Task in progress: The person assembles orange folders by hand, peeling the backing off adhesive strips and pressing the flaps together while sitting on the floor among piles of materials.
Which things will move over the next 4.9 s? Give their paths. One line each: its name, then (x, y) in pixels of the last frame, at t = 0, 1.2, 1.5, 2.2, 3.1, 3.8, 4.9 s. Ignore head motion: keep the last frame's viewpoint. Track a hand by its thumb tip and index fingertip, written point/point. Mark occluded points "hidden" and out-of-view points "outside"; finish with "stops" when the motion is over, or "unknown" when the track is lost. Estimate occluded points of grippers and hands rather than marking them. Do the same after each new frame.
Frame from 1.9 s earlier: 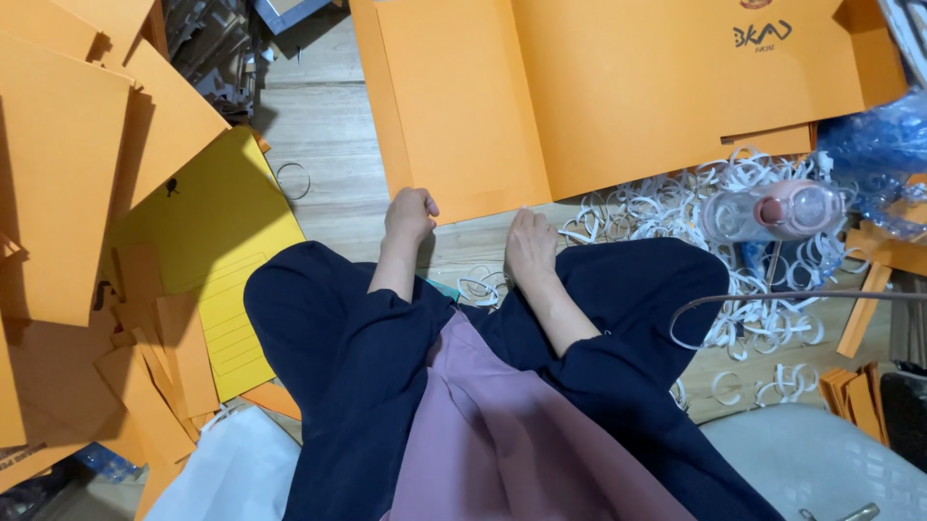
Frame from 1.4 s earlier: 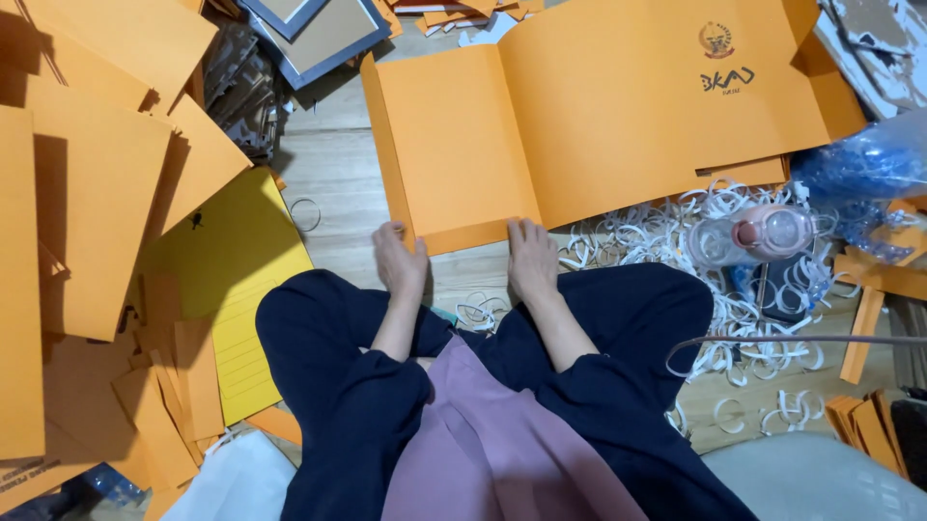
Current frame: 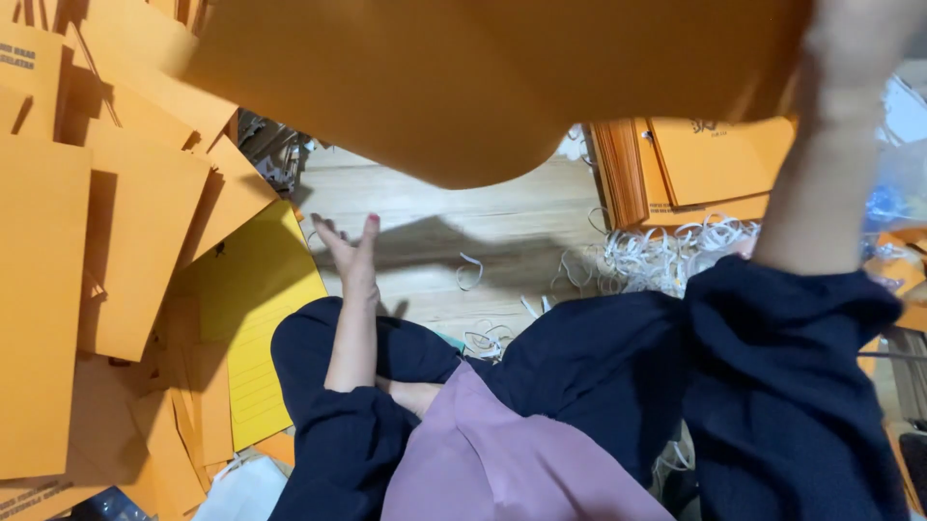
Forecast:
orange folder: (485, 72) (439, 156) (388, 150) (384, 165) (396, 164) (403, 180) (402, 157)
left hand: (377, 215)/(314, 216) (341, 205)/(329, 197) (268, 205)/(248, 228) (397, 233)/(395, 213) (397, 279)/(394, 294) (453, 302)/(441, 270) (522, 283)/(528, 246)
right hand: (757, 7)/outside (559, 188)/(563, 176) (521, 174)/(518, 164) (563, 288)/(575, 285) (529, 266)/(524, 229) (530, 267)/(523, 239) (528, 245)/(520, 221)

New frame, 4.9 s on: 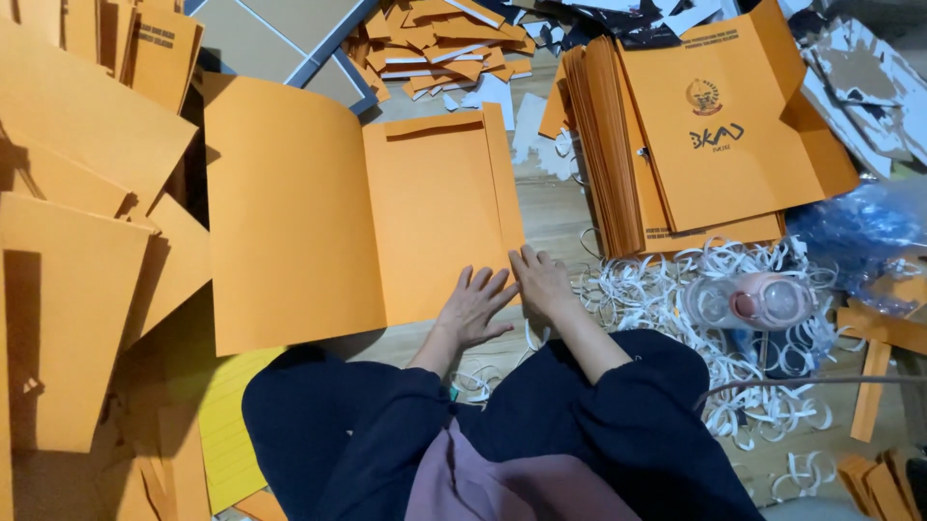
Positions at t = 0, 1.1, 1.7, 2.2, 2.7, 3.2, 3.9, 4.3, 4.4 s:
left hand: (513, 326)/(519, 284) (512, 326)/(523, 281) (514, 329)/(519, 278) (512, 331)/(517, 281) (495, 322)/(486, 278) (475, 313)/(459, 275) (468, 295)/(456, 277) stops
right hand: (520, 283)/(510, 256) (512, 161)/(503, 141) (544, 297)/(534, 285) (546, 323)/(537, 312) (512, 292)/(500, 256) (510, 293)/(505, 252) (521, 118)/(556, 105) (555, 123)/(551, 125) (561, 112)/(557, 119)

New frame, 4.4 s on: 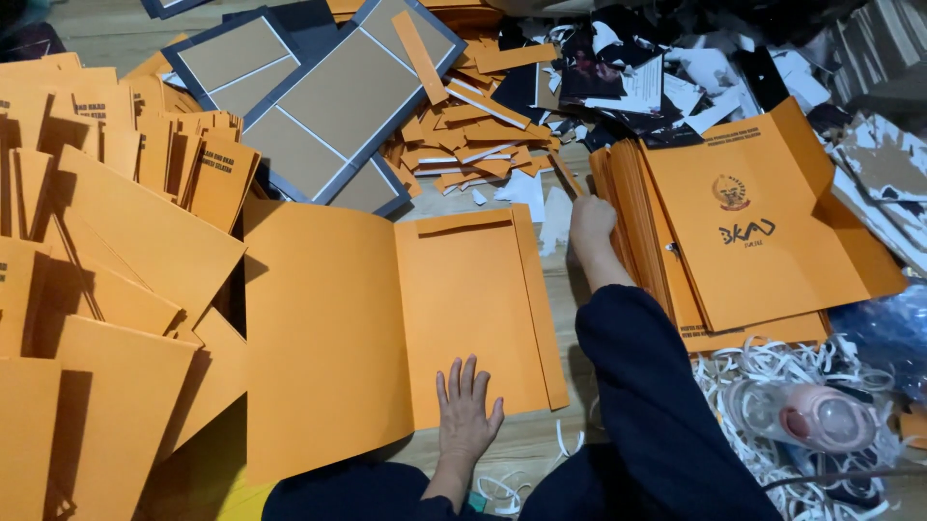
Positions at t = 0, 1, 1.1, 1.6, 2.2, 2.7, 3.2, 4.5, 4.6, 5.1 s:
orange adhesive strip: (565, 177) (496, 346) (486, 364) (438, 394) (479, 402) (495, 437) (499, 403) stops
orange adhesive strip: (568, 179) (557, 309) (539, 345) (580, 362) (607, 350) stops
left hand: (499, 400)/(487, 380) (506, 372)/(494, 354) (511, 378)/(504, 372) (463, 416)/(451, 408) (459, 432)/(458, 427) (468, 435)/(466, 433) (454, 418)/(455, 418) (456, 421)/(459, 421) stops
right hand: (590, 211)/(586, 217) (556, 380)/(554, 380) (537, 421)/(544, 427) (598, 414)/(609, 407) (631, 395)/(655, 404) (525, 443)/(527, 435) (477, 438)/(474, 432) (460, 447)/(462, 443) stops

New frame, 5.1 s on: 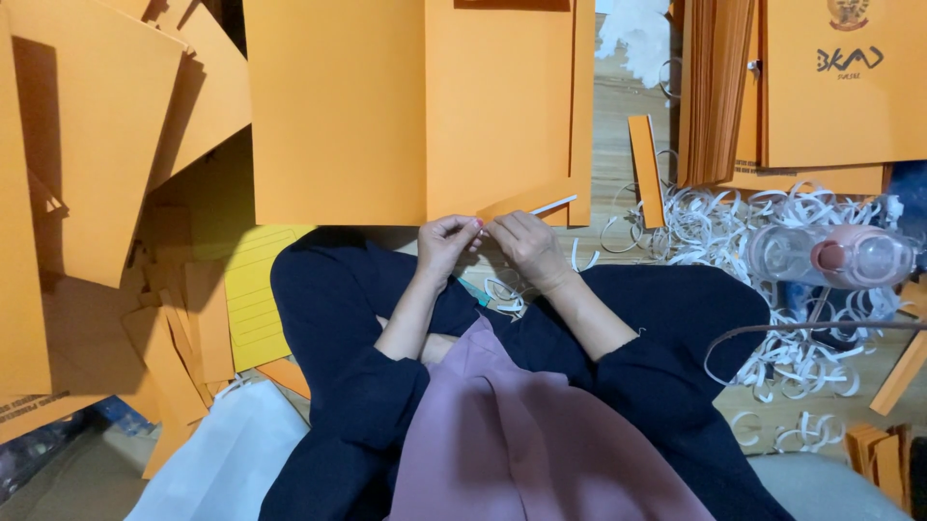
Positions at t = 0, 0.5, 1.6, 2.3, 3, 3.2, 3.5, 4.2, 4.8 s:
orange adhesive strip: (524, 203) (526, 202) (511, 175) (537, 181) (524, 189) (517, 190) (514, 199) (503, 210) (503, 211)
left hand: (478, 222)/(481, 222) (479, 219)/(481, 221) (487, 237)/(480, 237) (453, 185)/(448, 184) (469, 200)/(461, 200) (461, 198)/(451, 193) (459, 207)/(452, 206) (460, 215)/(450, 217) (457, 217)/(448, 218)
right hand: (489, 229)/(489, 229) (485, 227)/(490, 226) (519, 269)/(539, 230) (595, 194)/(593, 187) (581, 185)/(580, 182) (576, 190)/(580, 181) (563, 199)/(571, 193) (555, 214)/(562, 209) (553, 217)/(560, 210)

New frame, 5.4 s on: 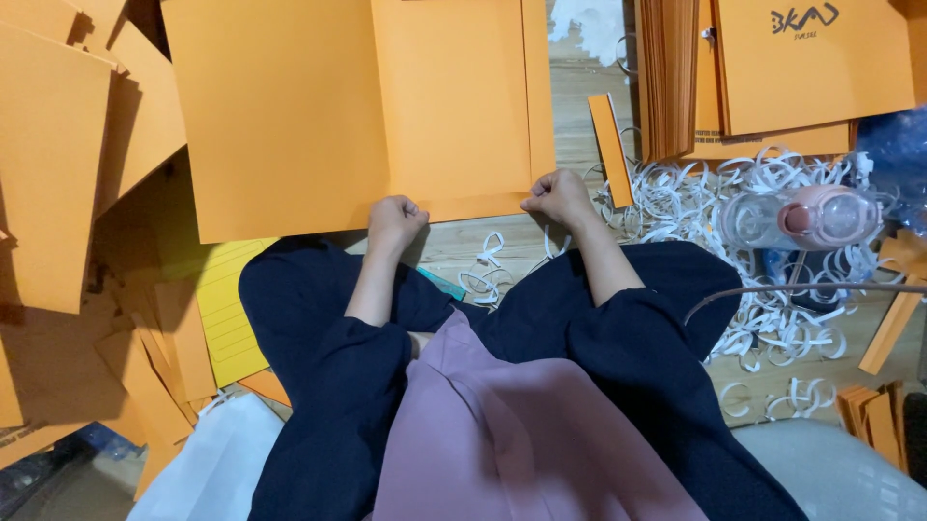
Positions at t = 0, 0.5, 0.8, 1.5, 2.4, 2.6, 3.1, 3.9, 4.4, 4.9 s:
left hand: (425, 217)/(418, 217) (426, 217)/(418, 217) (427, 218)/(419, 218) (427, 217)/(421, 217) (434, 216)/(433, 196) (474, 239)/(482, 217) (468, 239)/(469, 226) (435, 245)/(434, 219) (464, 254)/(452, 211) (481, 251)/(478, 214)
right hand: (522, 208)/(530, 200) (522, 207)/(531, 202) (523, 207)/(533, 202) (524, 207)/(533, 202) (523, 209)/(533, 191) (522, 209)/(533, 186) (499, 236)/(498, 229) (537, 224)/(541, 217) (581, 169)/(583, 173) (492, 225)/(483, 211)

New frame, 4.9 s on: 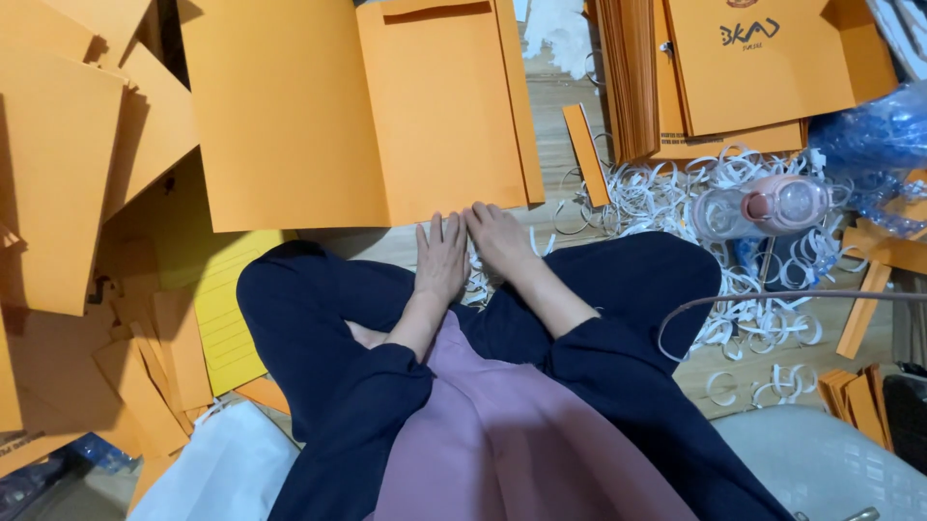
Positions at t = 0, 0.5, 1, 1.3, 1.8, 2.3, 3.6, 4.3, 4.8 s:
orange folder: (371, 110) (367, 116) (366, 114) (368, 117) (368, 118) (368, 113) (463, 97) outside outside
left hand: (466, 254)/(462, 219) (438, 254)/(420, 225) (433, 257)/(416, 228) (442, 248)/(438, 242) (466, 253)/(457, 219) (434, 248)/(408, 232) (390, 200)/(387, 176) (15, 172)/outside unknown
right hand: (476, 229)/(466, 217) (504, 229)/(505, 220) (518, 228)/(523, 223) (510, 215)/(524, 224) (484, 231)/(482, 218) (510, 224)/(512, 220) (506, 196)/(511, 193) (225, 171)/(208, 132) (568, 149)/(583, 130)

